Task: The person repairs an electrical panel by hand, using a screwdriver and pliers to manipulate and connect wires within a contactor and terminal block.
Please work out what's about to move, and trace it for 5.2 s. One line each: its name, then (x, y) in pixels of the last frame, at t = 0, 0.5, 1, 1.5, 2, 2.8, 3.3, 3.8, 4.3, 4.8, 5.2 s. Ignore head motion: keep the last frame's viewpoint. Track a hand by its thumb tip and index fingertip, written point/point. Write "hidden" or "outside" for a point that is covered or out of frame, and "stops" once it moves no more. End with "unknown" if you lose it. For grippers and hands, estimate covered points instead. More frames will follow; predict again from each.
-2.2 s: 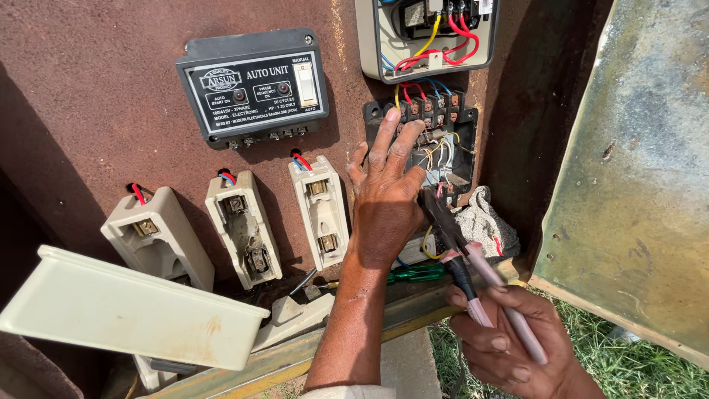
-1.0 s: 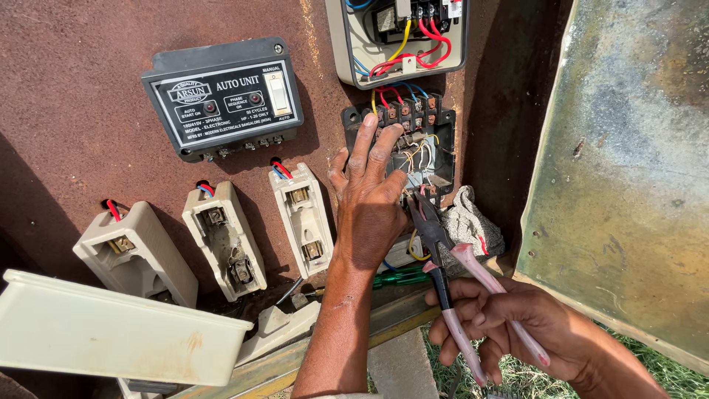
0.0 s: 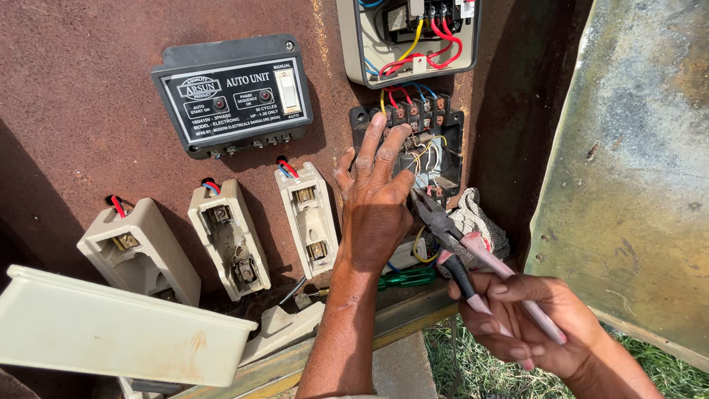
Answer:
pink-handled pliers: (463, 253) (469, 277) (456, 250) (451, 248) (469, 263) (471, 279) (460, 250) (476, 291) (456, 254) (469, 269) (456, 251)
right hand: (468, 289)/(441, 298) (474, 331)/(462, 307) (473, 302)/(475, 290) (471, 302)/(476, 297) (502, 302)/(463, 269) (502, 325)/(457, 301) (470, 293)/(464, 295) (504, 344)/(461, 303) (493, 303)/(444, 282) (481, 322)/(471, 287) (469, 299)/(473, 266)

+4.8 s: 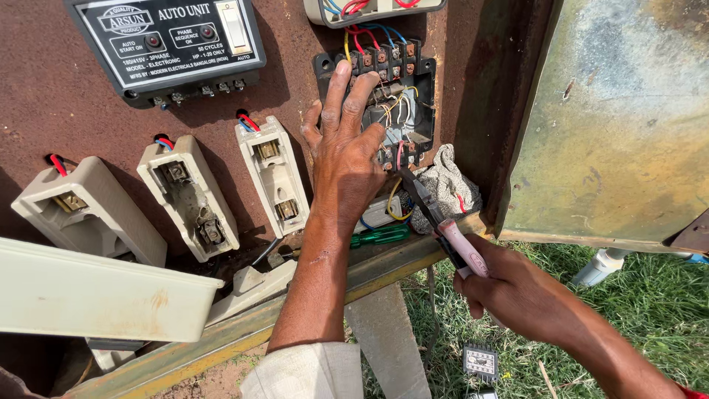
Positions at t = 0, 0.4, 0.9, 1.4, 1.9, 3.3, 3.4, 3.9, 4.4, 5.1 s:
pink-handled pliers: (445, 229) (432, 211) (432, 204) (433, 203) (457, 225) (441, 204) (433, 204) (445, 231) (435, 218) (441, 240)
right hand: (456, 280)/(448, 247) (444, 257)/(449, 226) (454, 255)/(460, 227) (462, 250)/(472, 211) (477, 263)/(454, 248) (464, 255)/(464, 226) (456, 252)/(457, 227) (462, 280)/(473, 241) (467, 254)/(432, 239) (471, 301)/(435, 271)

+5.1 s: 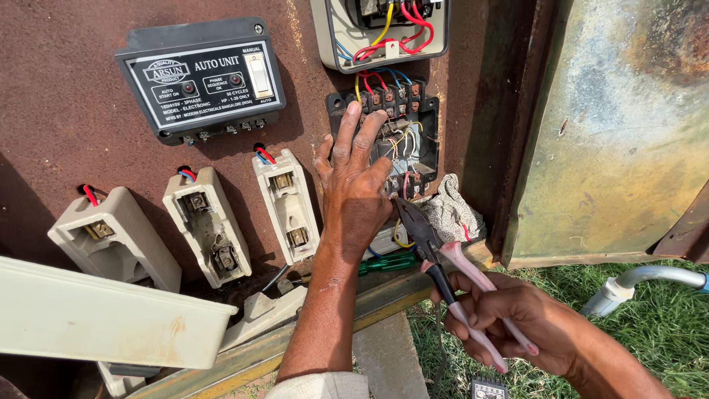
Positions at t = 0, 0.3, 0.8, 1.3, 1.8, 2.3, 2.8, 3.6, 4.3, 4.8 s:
pink-handled pliers: (444, 262) (442, 239) (431, 236) (449, 252) (428, 234) (467, 259) (436, 233) (436, 243) (470, 256) (447, 261)
right hand: (473, 323)/(438, 292) (466, 294)/(463, 266) (453, 281)/(453, 269) (475, 310)/(447, 298) (451, 284)/(453, 264) (487, 308)/(451, 284) (450, 275)/(455, 253) (478, 290)/(430, 269) (490, 310)/(463, 287) (450, 281)/(449, 249)

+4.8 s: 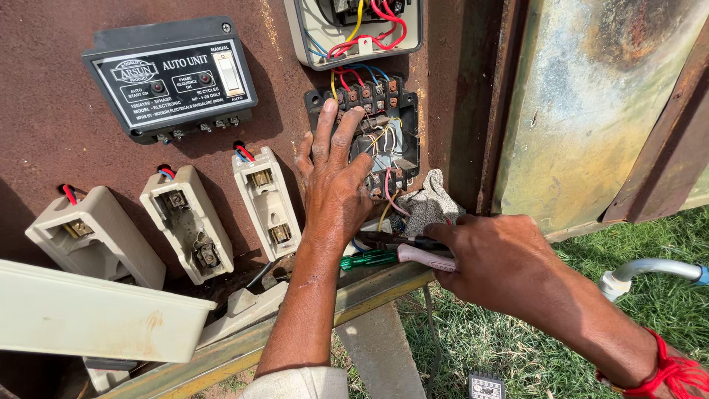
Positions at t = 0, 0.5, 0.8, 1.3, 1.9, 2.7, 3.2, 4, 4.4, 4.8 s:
pink-handled pliers: (408, 248) (393, 243) (414, 244) (454, 246) (454, 246) (454, 246) (454, 246) (429, 191) (407, 239) (414, 242)
green-handled screwdriver: (369, 259) (369, 259) (357, 261) hidden hidden hidden (363, 274) hidden hidden hidden
left hand: (362, 183)/(373, 174) (365, 183)/(375, 169) (358, 182)/(377, 166) (366, 172)/(371, 166) (361, 177)/(369, 167) (356, 176)/(379, 160) (329, 275)/(334, 240) (400, 211)/(371, 184) (381, 211)/(390, 214) (385, 205)/(384, 194)
right hand: (433, 274)/(432, 243) (405, 232)/(402, 218) (374, 262)/(366, 244) (347, 279)/(336, 252) (344, 284)/(335, 264) (343, 280)/(336, 267) (365, 254)/(367, 249) (449, 174)/(425, 194) (404, 252)/(400, 258) (416, 246)/(397, 249)

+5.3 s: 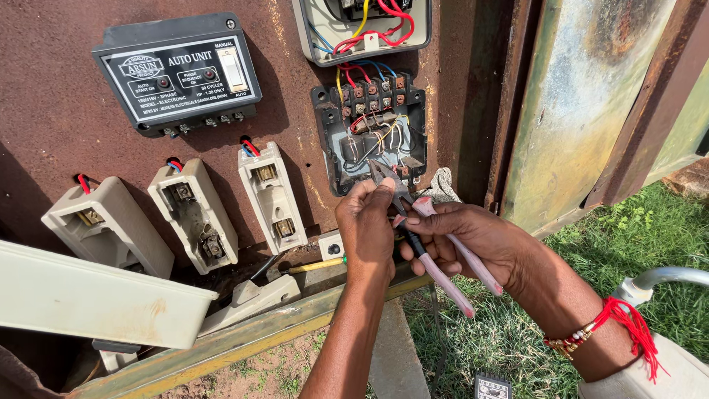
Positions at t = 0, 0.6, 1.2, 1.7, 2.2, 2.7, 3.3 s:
pink-handled pliers: (414, 217) (415, 216) (420, 221) (446, 242) (465, 247) (457, 240) (435, 215)
left hand: (385, 182)/(395, 192) (385, 182)/(394, 189) (389, 181)/(397, 186) (369, 186)/(372, 162) (368, 162)/(374, 157) (374, 166)/(372, 159) (368, 160)/(370, 156)
right hand: (414, 217)/(400, 224) (414, 216)/(402, 228) (419, 215)/(399, 232) (427, 233)/(410, 244) (439, 244)/(421, 254) (433, 246)/(416, 255) (422, 226)/(410, 232)

